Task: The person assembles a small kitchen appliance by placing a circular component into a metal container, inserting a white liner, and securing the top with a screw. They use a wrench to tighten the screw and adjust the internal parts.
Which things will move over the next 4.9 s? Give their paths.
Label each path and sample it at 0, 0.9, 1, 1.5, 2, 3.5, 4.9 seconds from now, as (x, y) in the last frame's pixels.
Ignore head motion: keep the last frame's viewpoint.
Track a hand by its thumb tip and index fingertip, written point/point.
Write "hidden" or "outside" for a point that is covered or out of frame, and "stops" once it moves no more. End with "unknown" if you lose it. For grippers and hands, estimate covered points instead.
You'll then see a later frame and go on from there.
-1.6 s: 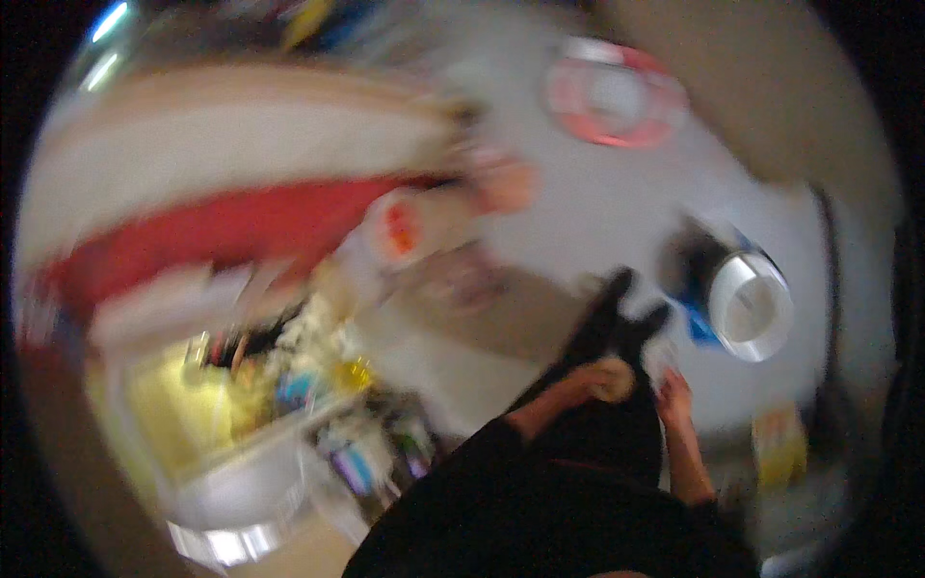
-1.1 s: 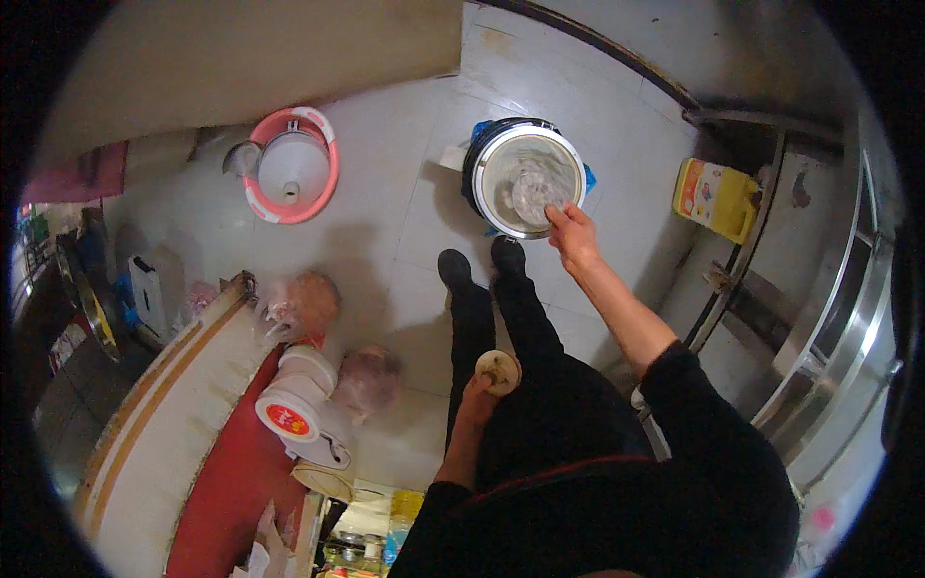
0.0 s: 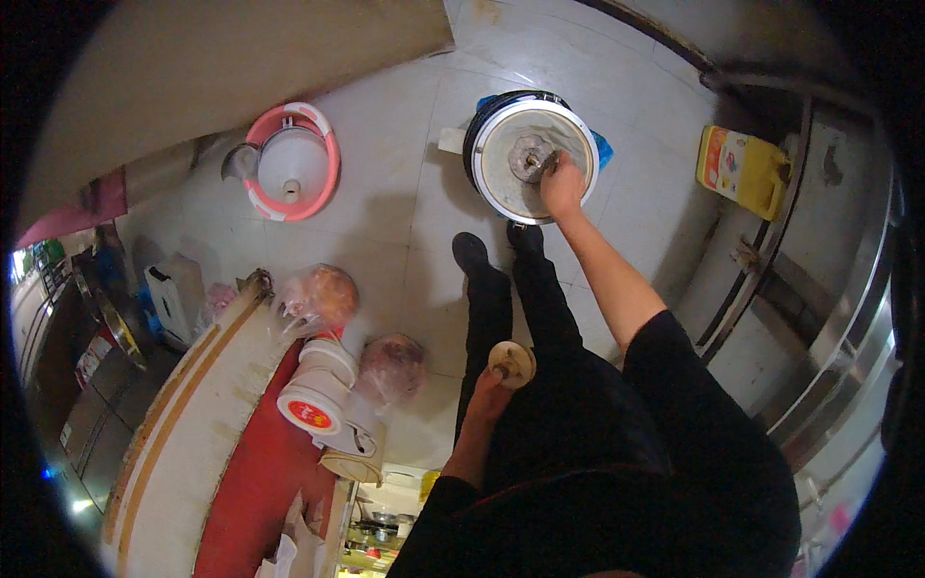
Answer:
beige round disc: (512, 363) (510, 361) (510, 362) (510, 344) (499, 303) (502, 279) (513, 176)
metal screw knob with tan collar: (502, 371) (502, 369) (501, 369) (503, 351) (500, 313) (504, 290) (518, 180)
left hand: (497, 372)/(512, 351) (494, 367)/(511, 348) (495, 365)/(509, 348) (506, 351)/(507, 331) (509, 321)/(487, 292) (510, 299)/(490, 265) (518, 184)/(503, 173)
right hand: (541, 170)/(553, 159) (530, 165)/(521, 142) (532, 165)/(521, 143) (538, 287)/(539, 279) (531, 310)/(530, 292) (534, 289)/(538, 265) (529, 166)/(524, 154)

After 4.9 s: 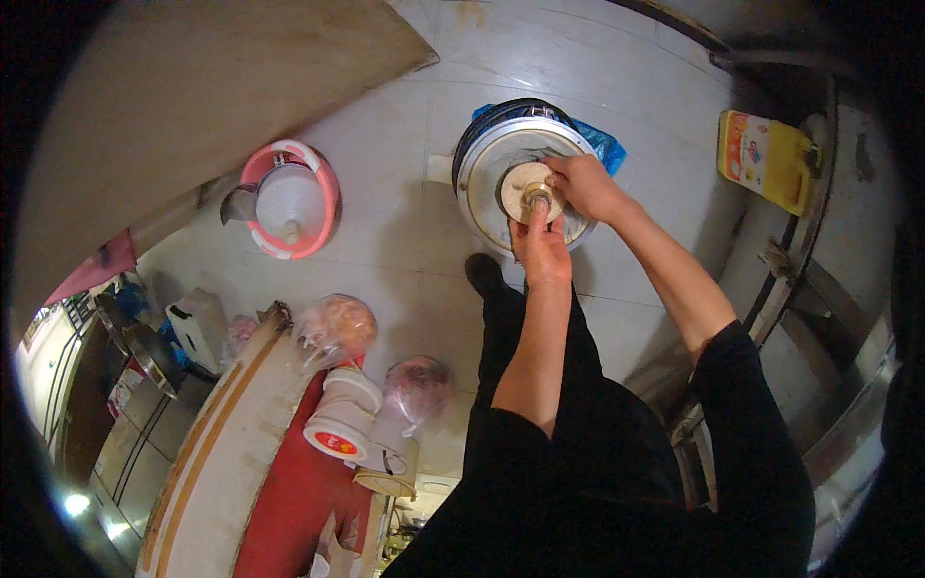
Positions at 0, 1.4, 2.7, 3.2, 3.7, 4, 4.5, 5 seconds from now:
metal screw knob with tan collar: (538, 198) (545, 231) (479, 213) (481, 213) stops
left hand: (538, 204)/(520, 190) (550, 236)/(540, 215) (477, 216)/(477, 197) stops
right hand: (549, 181)/(541, 166) (546, 178)/(545, 161) (523, 205)/(540, 155) (517, 201)/(549, 156) (522, 199)/(560, 171) (520, 206)/(551, 165) stops

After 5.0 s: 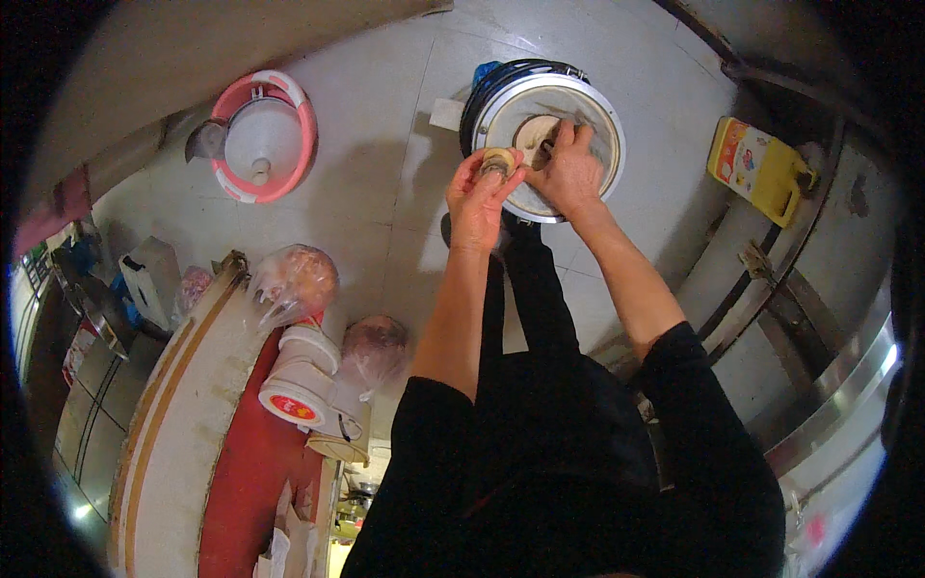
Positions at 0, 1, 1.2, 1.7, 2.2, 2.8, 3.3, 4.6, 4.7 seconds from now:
metal screw knob with tan collar: (497, 165) (471, 150) (477, 176) (486, 375) (496, 373) (500, 370) (488, 291) (540, 157) (541, 155)
left hand: (494, 169)/(492, 148) (460, 155)/(471, 138) (468, 184)/(478, 170) (469, 383)/(492, 362) (476, 375)/(502, 359) (486, 376)/(509, 362) (485, 302)/(492, 280) (543, 169)/(528, 146) (547, 160)/(530, 140)
right hand: (525, 166)/(566, 126) (514, 160)/(544, 142) (545, 153)/(561, 136) (516, 296)/(515, 300) (588, 188)/(581, 154) (526, 164)/(558, 118) (527, 168)/(556, 115) (531, 352)/(529, 342) (526, 366)/(524, 357)

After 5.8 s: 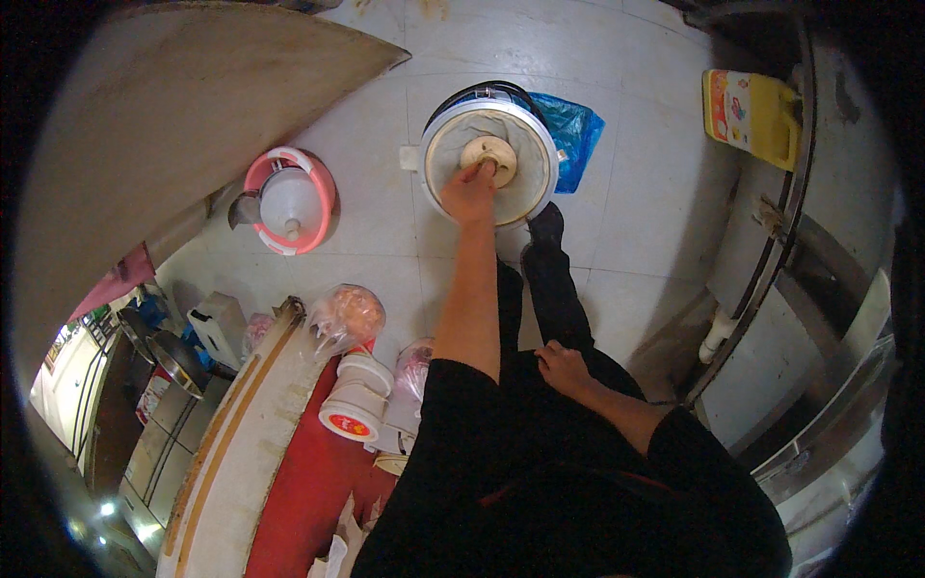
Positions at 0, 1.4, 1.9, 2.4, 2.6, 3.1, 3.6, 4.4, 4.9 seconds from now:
left hand: (490, 169)/(478, 167) (454, 181)/(423, 175) stops
right hand: (540, 362)/(539, 354) (500, 178)/(502, 162) (495, 177)/(497, 161) (492, 178)/(498, 161) (498, 175)/(499, 161) stops

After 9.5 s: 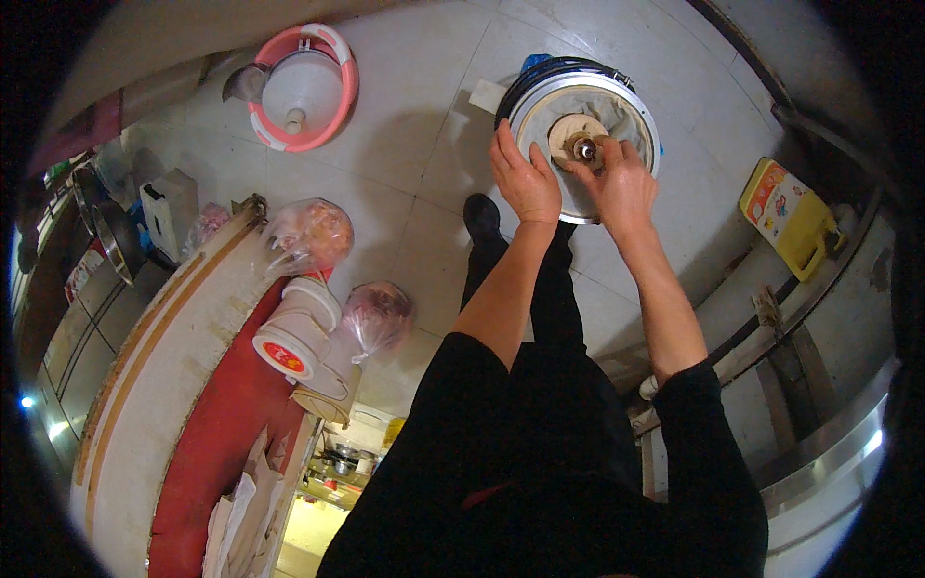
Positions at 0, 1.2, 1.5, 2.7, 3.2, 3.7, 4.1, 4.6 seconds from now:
left hand: (534, 146)/(502, 122) (534, 146)/(502, 120) (535, 151)/(505, 126) (549, 145)/(515, 119) (551, 150)/(521, 122) (540, 149)/(507, 122) stops
right hand: (577, 160)/(602, 155) (591, 161)/(596, 154) (593, 163)/(593, 145) (603, 144)/(602, 135) (599, 147)/(604, 136) (591, 154)/(594, 149) (588, 159)/(590, 148) (584, 162)/(587, 149)

